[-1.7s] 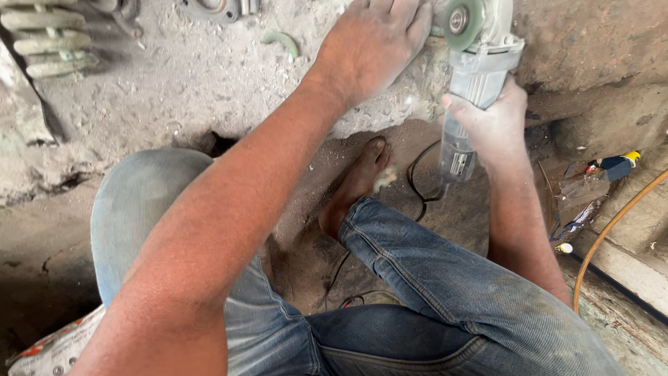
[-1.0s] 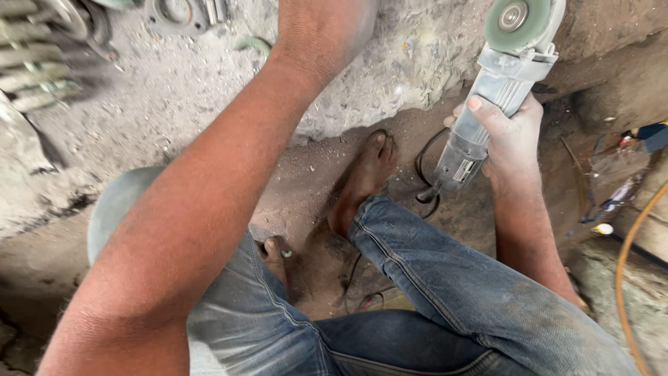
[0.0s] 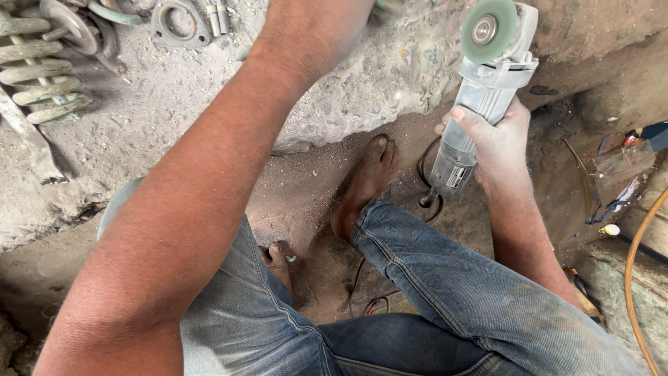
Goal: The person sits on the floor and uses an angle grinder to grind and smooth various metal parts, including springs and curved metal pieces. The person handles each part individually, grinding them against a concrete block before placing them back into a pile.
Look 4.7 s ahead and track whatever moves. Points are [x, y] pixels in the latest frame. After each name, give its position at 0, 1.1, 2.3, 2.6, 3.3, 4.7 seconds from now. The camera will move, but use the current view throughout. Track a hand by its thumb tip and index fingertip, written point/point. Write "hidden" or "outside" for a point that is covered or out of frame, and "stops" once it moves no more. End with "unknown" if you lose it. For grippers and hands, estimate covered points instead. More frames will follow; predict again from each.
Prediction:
grey angle grinder with green disc: [484, 98] [461, 91] [457, 88] [458, 88] [457, 98] [479, 96]
small greenish coiled metal piece: [382, 6] [395, 11] hidden hidden hidden outside
left hand: [359, 6]/[360, 3] [379, 28]/[377, 19] [391, 24]/[392, 14] [390, 27]/[392, 15] [398, 37]/[398, 21] outside
right hand: [456, 108]/[466, 87] [431, 104]/[447, 80] [424, 105]/[444, 80] [425, 107]/[444, 82] [423, 114]/[440, 91] [447, 107]/[461, 86]

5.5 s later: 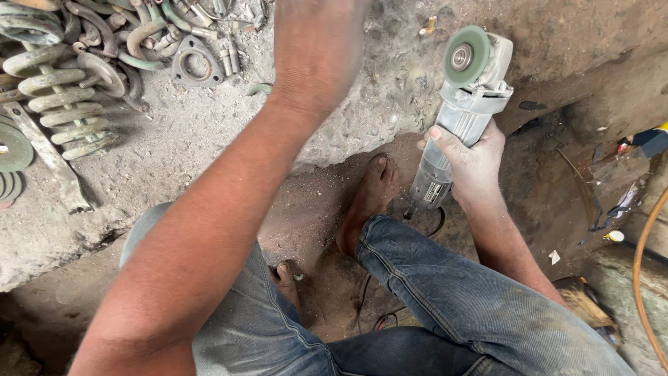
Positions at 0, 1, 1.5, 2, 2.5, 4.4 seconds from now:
grey angle grinder with green disc: [464, 117] [448, 122] [445, 122] [446, 119] [446, 123] [447, 116]
left hand: [380, 15]/[366, 28] [386, 67]/[389, 61] [393, 67]/[392, 60] [394, 67]/[395, 56] [397, 72]/[394, 60] [389, 70]/[394, 48]
right hand: [436, 129]/[448, 109] [421, 135]/[435, 116] [418, 135]/[435, 116] [418, 137]/[433, 118] [419, 140]/[434, 121] [418, 129]/[433, 109]

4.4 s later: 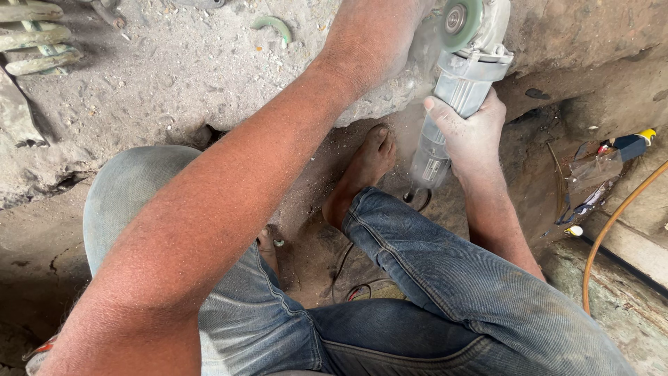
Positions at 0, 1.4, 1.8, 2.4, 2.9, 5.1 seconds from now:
grey angle grinder with green disc: [462, 90] [492, 100] [481, 132] [472, 161] [512, 120] [511, 134]
right hand: [430, 100]/[448, 80] [465, 107]/[468, 92] unknown

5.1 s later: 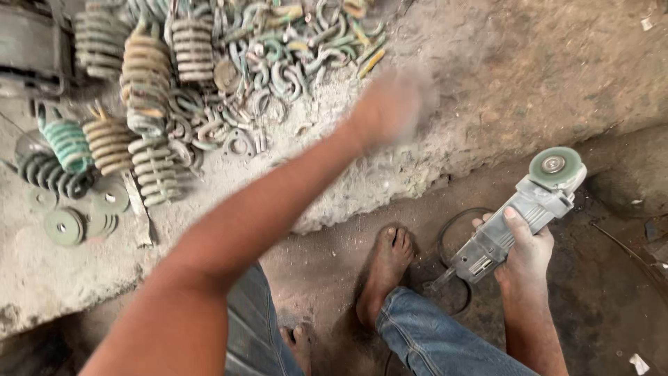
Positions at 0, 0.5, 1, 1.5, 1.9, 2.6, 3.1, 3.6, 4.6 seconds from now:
grey angle grinder with green disc: [519, 217] [517, 222] [517, 225] [479, 217] [444, 228] [441, 224] [441, 218] [441, 216] [471, 207]
yellowish coil spring with green stem: hidden hidden hidden [394, 160] [388, 165] [387, 165] [390, 165] [389, 163] [381, 116]
right hand: [509, 212]/[511, 204] [505, 218]/[507, 211] [503, 220]/[506, 211] [452, 227]/[460, 208] [421, 244]/[432, 221] [417, 239]/[430, 213] [415, 232]/[429, 209] [413, 231]/[428, 204] [442, 218]/[453, 197]

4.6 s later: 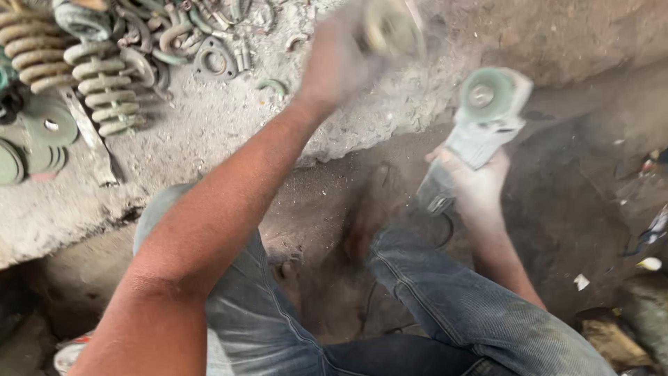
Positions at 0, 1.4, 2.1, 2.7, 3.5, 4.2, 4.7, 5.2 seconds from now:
grey angle grinder with green disc: [475, 141] [436, 110] [434, 104] [436, 116] [441, 104] [441, 90] [439, 91] [464, 109]
yellowish coil spring with green stem: [390, 29] [379, 41] [386, 45] [385, 36] [365, 31] [389, 33] [390, 30] [374, 39]
left hand: [395, 48]/[389, 23] [377, 73]/[390, 8] [384, 78]/[388, 13] [386, 71]/[384, 16] [375, 63]/[376, 3] [393, 64]/[384, 16] [392, 57]/[382, 17] [393, 60]/outside
right hand: [444, 152]/[456, 131] [408, 125]/[423, 100] [403, 123]/[422, 96] [410, 131]/[422, 110] [412, 120]/[428, 94] [410, 110]/[431, 80] [406, 112]/[425, 82] [433, 122]/[448, 101]

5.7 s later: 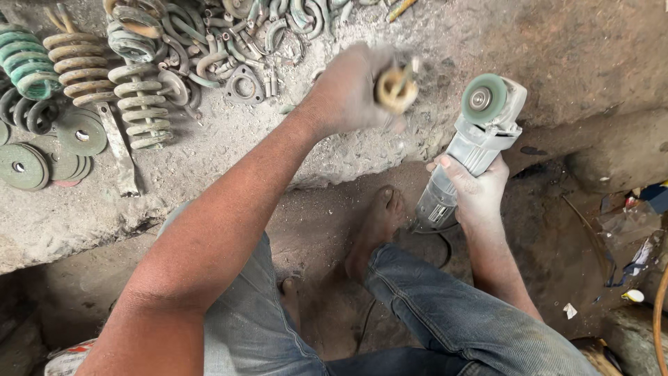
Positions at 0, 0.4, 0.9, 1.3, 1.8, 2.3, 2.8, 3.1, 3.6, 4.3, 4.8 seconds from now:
grey angle grinder with green disc: [473, 149] [471, 149] [450, 155] [442, 156] [440, 152] [436, 150] [443, 153] [456, 155] [449, 152] [432, 146] [429, 149]
yellowish coil spring with green stem: [396, 89] [388, 66] [394, 82] [397, 93] [397, 91] [396, 91] [395, 81] [398, 83] [389, 93] stops
left hand: [408, 116]/[385, 79] [404, 96]/[376, 45] [395, 114]/[393, 64] [391, 111]/[396, 81] [393, 110]/[396, 71] [392, 111]/[394, 76] [400, 108]/[400, 61] [394, 109]/[402, 54] [389, 113]/[390, 72] [388, 110]/[392, 78] [386, 110]/[389, 81]
right hand: [445, 157]/[459, 137] [442, 157]/[455, 138] [423, 165]/[437, 145] [416, 168]/[432, 148] [413, 163]/[430, 143] [409, 162]/[429, 140] [417, 163]/[432, 146] [431, 164]/[442, 148] [423, 163]/[439, 145] [406, 161]/[427, 139] [402, 161]/[422, 138]

